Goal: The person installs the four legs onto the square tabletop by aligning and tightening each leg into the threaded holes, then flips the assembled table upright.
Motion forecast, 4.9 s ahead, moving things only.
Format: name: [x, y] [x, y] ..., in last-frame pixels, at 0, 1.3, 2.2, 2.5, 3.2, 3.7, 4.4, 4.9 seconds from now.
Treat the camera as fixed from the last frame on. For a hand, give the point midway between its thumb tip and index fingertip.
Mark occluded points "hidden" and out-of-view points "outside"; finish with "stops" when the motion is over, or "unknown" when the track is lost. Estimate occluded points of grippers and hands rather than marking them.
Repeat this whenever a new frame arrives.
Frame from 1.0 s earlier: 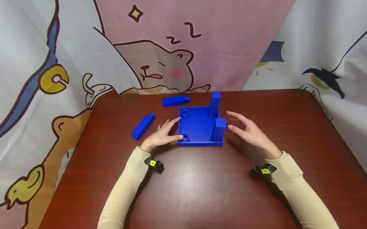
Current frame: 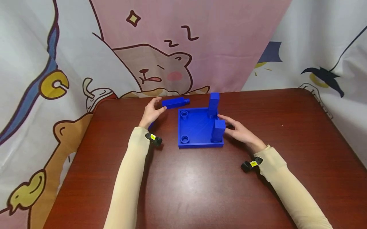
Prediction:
blue table leg: [175, 102] [173, 102] [174, 105] [173, 109] [177, 107] [179, 105] [183, 106] [183, 106]
left hand: [168, 102] [169, 100] [171, 101] [171, 103] [179, 100] [184, 97] [188, 97] [186, 96]

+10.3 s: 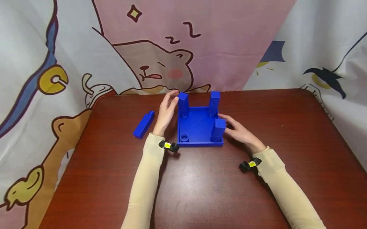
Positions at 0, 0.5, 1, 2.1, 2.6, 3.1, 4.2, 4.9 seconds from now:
left hand: [182, 94] [188, 96] [186, 97] [185, 96] [171, 100] [156, 109] [143, 131] [136, 126]

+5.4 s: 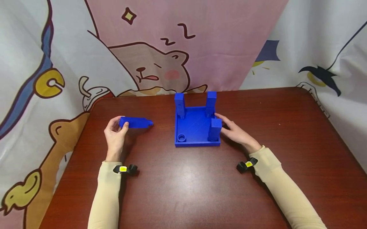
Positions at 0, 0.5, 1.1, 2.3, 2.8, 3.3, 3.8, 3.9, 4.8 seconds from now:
blue table leg: [136, 123] [153, 122] [166, 125] [179, 130] stops
left hand: [130, 120] [148, 117] [163, 120] [185, 126] [182, 121] [184, 124] stops

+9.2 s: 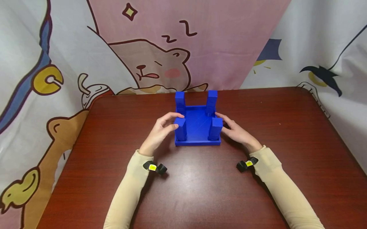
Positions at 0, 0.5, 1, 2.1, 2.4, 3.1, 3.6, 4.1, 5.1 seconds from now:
blue table leg: [180, 129] [181, 130] [181, 129] [180, 130] [180, 130] [180, 131] [180, 129] [178, 119] [175, 104]
blue table leg: [216, 128] [216, 128] [216, 128] [216, 128] [216, 128] [216, 128] [215, 128] [216, 117] [212, 100]
left hand: [185, 121] [185, 123] [184, 119] [184, 123] [185, 124] [185, 124] [184, 123] [181, 107] [170, 108]

